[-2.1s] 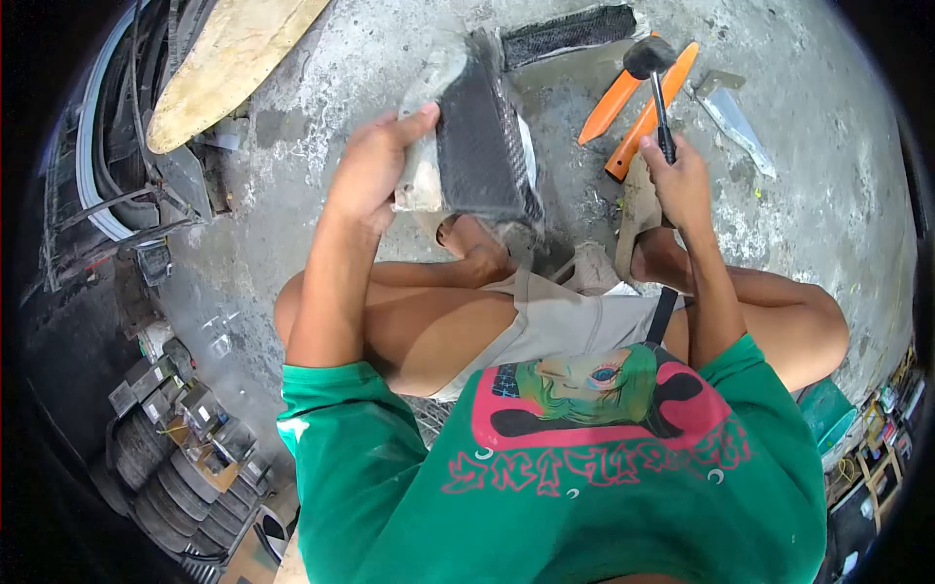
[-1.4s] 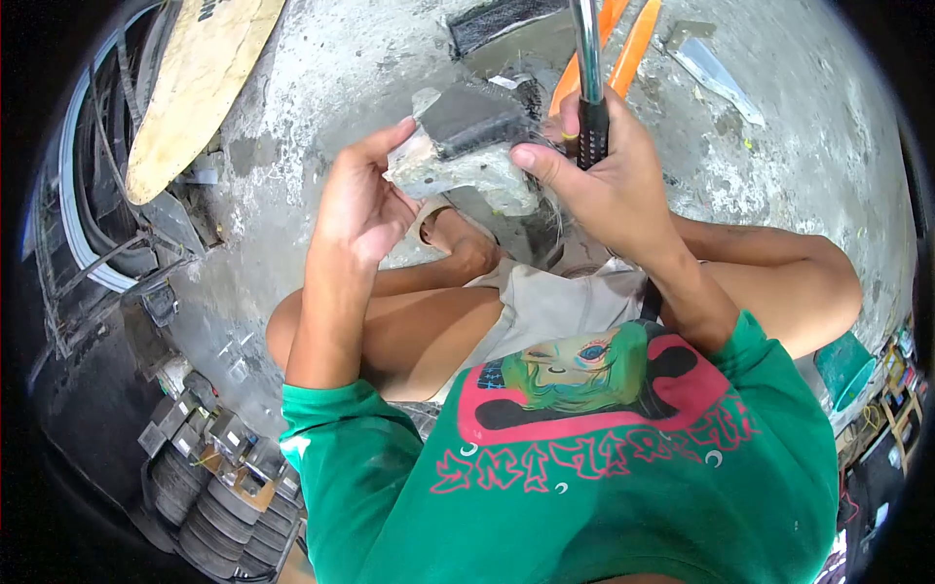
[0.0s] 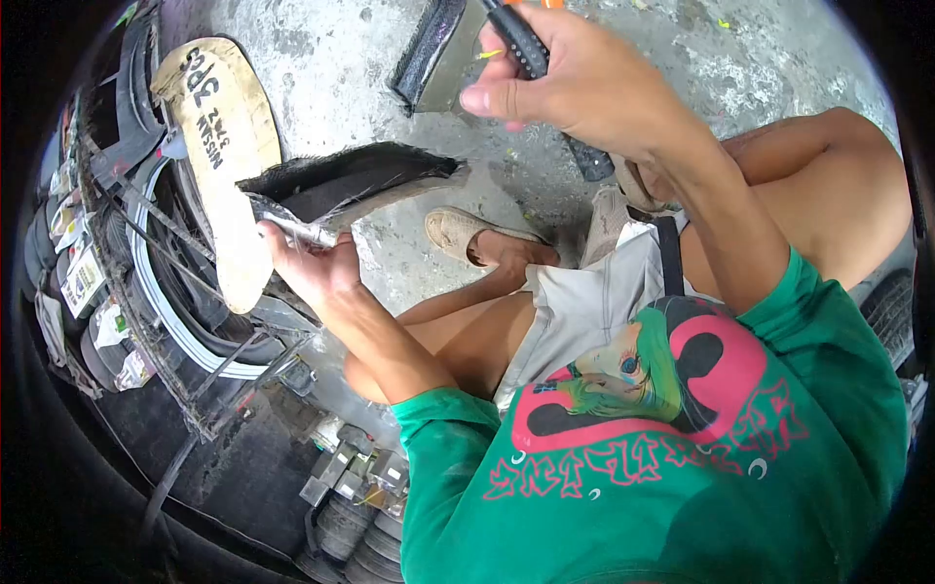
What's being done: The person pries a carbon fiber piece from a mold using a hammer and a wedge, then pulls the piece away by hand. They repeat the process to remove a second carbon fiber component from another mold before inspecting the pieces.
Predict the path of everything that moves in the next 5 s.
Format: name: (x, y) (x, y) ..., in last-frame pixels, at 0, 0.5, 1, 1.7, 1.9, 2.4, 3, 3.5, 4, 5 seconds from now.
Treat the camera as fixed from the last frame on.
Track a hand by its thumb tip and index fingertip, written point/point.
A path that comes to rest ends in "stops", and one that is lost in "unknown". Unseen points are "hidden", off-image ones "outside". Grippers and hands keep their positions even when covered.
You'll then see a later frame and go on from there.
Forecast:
gray mold with black carbon fiber piece: (351, 182) (305, 214) (305, 225) (291, 171) (310, 173) (266, 170) (279, 187) (302, 145) (346, 92) (367, 154)
black rubber mallet: (511, 32) (469, 84) (453, 96) (380, 159) (314, 84) (373, 176) (433, 45) (441, 25) outside (464, 45)
left hand: (260, 218)/(279, 187) (253, 243)/(257, 225) (257, 263)/(259, 239) (262, 202)/(299, 179) (264, 191)/(302, 178) (256, 186)/(288, 170) (237, 239)/(257, 214) (221, 239)/(233, 214) (231, 263)/(260, 187) (339, 168)/(347, 162)
right hand: (477, 91)/(510, 69) (465, 161)/(485, 118) (458, 165)/(480, 133) (424, 205)/(437, 179) (394, 167)/(403, 148) (405, 221)/(415, 198) (448, 142)/(477, 106) (438, 119)/(470, 74) (462, 69)/(502, 39) (481, 92)/(505, 92)

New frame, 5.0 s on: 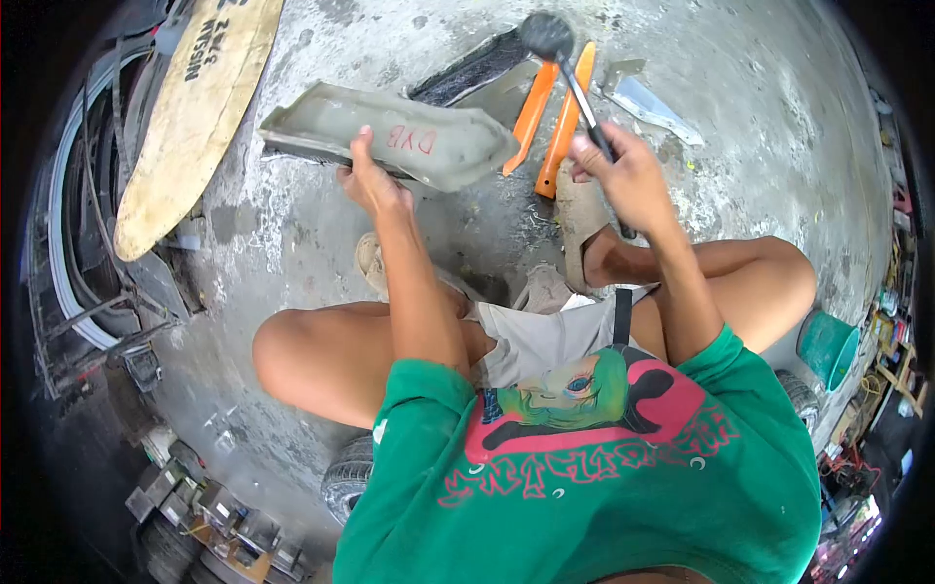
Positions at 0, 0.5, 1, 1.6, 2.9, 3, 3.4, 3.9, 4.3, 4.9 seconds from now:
gray mold with black carbon fiber piece: (392, 134) (412, 153) (406, 133) (429, 116) (434, 151) (447, 145) (445, 145) (439, 141) (428, 142) (417, 142)
black rubber mallet: (579, 99) (560, 104) (565, 120) (593, 77) (519, 125) (669, 165) (554, 176) (803, 253) (744, 112) (870, 289)
left hand: (366, 129)/(359, 132) (358, 152)/(369, 122) (378, 156)/(387, 122) (390, 124)/(407, 126) (430, 172)/(429, 164) (437, 170)/(439, 161) (441, 171)/(444, 165) (424, 168)/(426, 161) (418, 170)/(418, 164) (415, 168)/(408, 161)
right hand: (572, 138)/(575, 149) (542, 156)/(556, 148) (558, 170)/(574, 166) (576, 130)/(594, 131) (550, 191)/(544, 181) (560, 187)/(562, 173) (545, 214)/(540, 210) (623, 188)/(640, 176) (619, 198)/(636, 175) (697, 221)/(731, 211)

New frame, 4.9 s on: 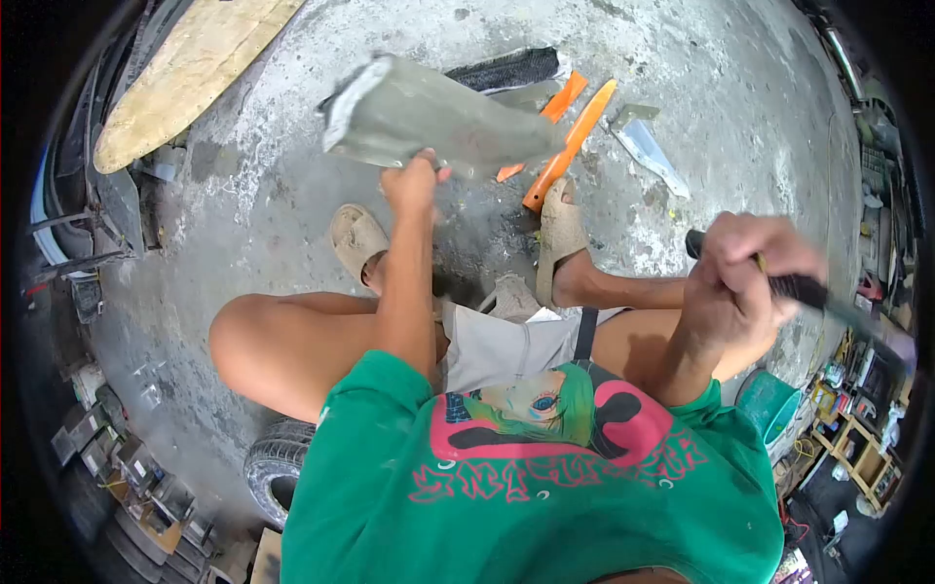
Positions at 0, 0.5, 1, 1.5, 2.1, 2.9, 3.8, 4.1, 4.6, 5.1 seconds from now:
gray mold with black carbon fiber piece: (438, 123) (405, 106) (427, 127) (491, 152) (514, 159) (455, 135) (442, 170) (416, 171) (440, 169) (445, 156)
black rubber mallet: (847, 314) (672, 135) (624, 202) stops
left hand: (429, 147)/(422, 138) (385, 148)/(384, 143) (364, 152)/(370, 125) (348, 118)/(382, 85) (347, 190)/(432, 107) (324, 156)/(416, 82) unknown
right hand: (715, 249)/(744, 247) (645, 180)/(641, 174) (653, 122)/(633, 108) (637, 207)/(621, 174) (629, 206)/(631, 209) (571, 206)/(575, 201) (501, 228)/(499, 217) (503, 228)/(502, 226) (523, 219)/(532, 186) (509, 214)/(512, 183)

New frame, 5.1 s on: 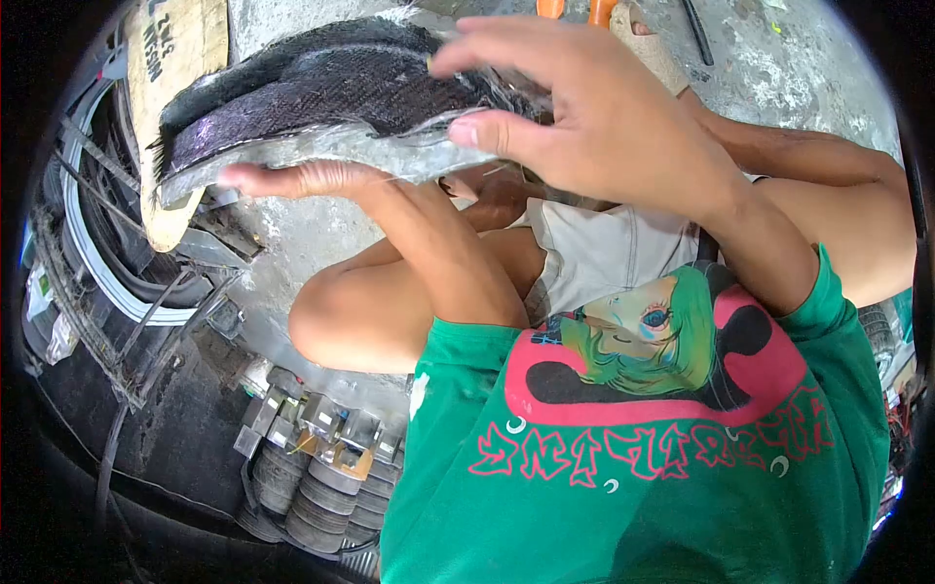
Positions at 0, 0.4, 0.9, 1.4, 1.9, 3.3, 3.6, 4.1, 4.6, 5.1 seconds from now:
gray mold with black carbon fiber piece: (351, 105) (350, 113) (343, 119) (344, 116) (349, 132) (257, 246) (215, 246) (159, 275) (202, 168) (220, 109)
left hand: (222, 195)/(223, 81) (222, 168)/(203, 72) (211, 196)/(197, 94) (215, 200)/(197, 99) (205, 275)/(163, 143) (207, 408)/(116, 274) (195, 379)/(100, 238) (245, 421)/(167, 266) (271, 223)/(275, 51) (273, 230)/(269, 65)
right hand: (471, 134)/(462, 78) (473, 114)/(473, 50) (483, 119)/(482, 45) (473, 112)/(457, 48) (570, 212)/(453, 13) (496, 274)/(388, 174) (471, 269)/(372, 140) (474, 121)/outside (370, 225)/outside (386, 161)/outside

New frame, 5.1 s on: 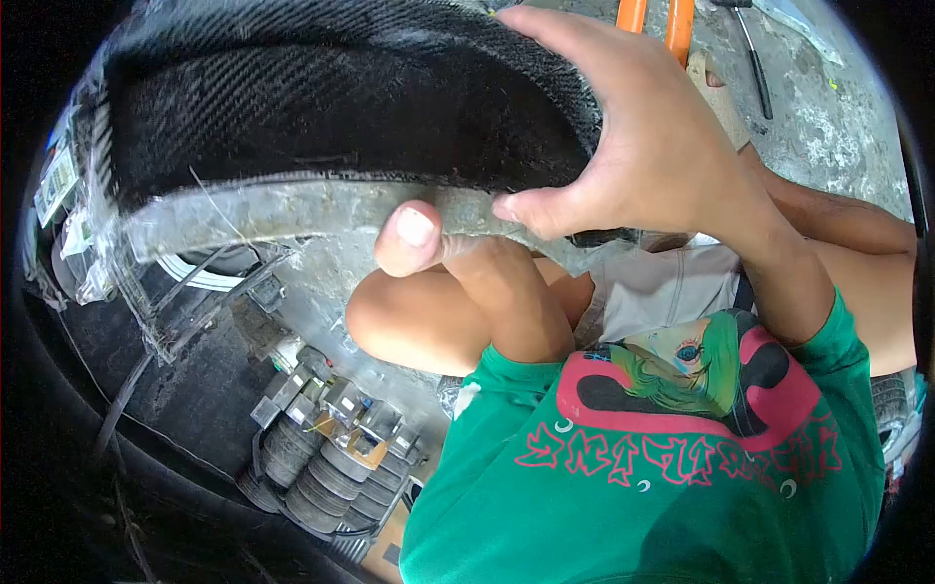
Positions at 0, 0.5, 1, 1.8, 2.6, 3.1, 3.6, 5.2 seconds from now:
gray mold with black carbon fiber piece: (358, 124) (368, 130) (424, 115) (417, 85) (408, 126) (393, 194) (399, 188) (394, 57)
black rubber mallet: (751, 47) (751, 47) (751, 47) (751, 47) (751, 47) (751, 47) (751, 47) (711, 82)
left hand: (402, 246)/(392, 83) (419, 206)/(390, 67) (384, 133)/(410, 48) (454, 148)/(441, 42) (340, 177)/(441, 31) (298, 256)/(316, 133) (291, 225)/(297, 143) (338, 82)/(341, 17)
right hand: (514, 211)/(487, 27) (515, 223)/(488, 42) (514, 145)/(515, 58) (536, 177)/(526, 12) (528, 181)/(518, 19) (529, 279)/(485, 113) (546, 243)/(489, 133) (776, 234)/(762, 211)

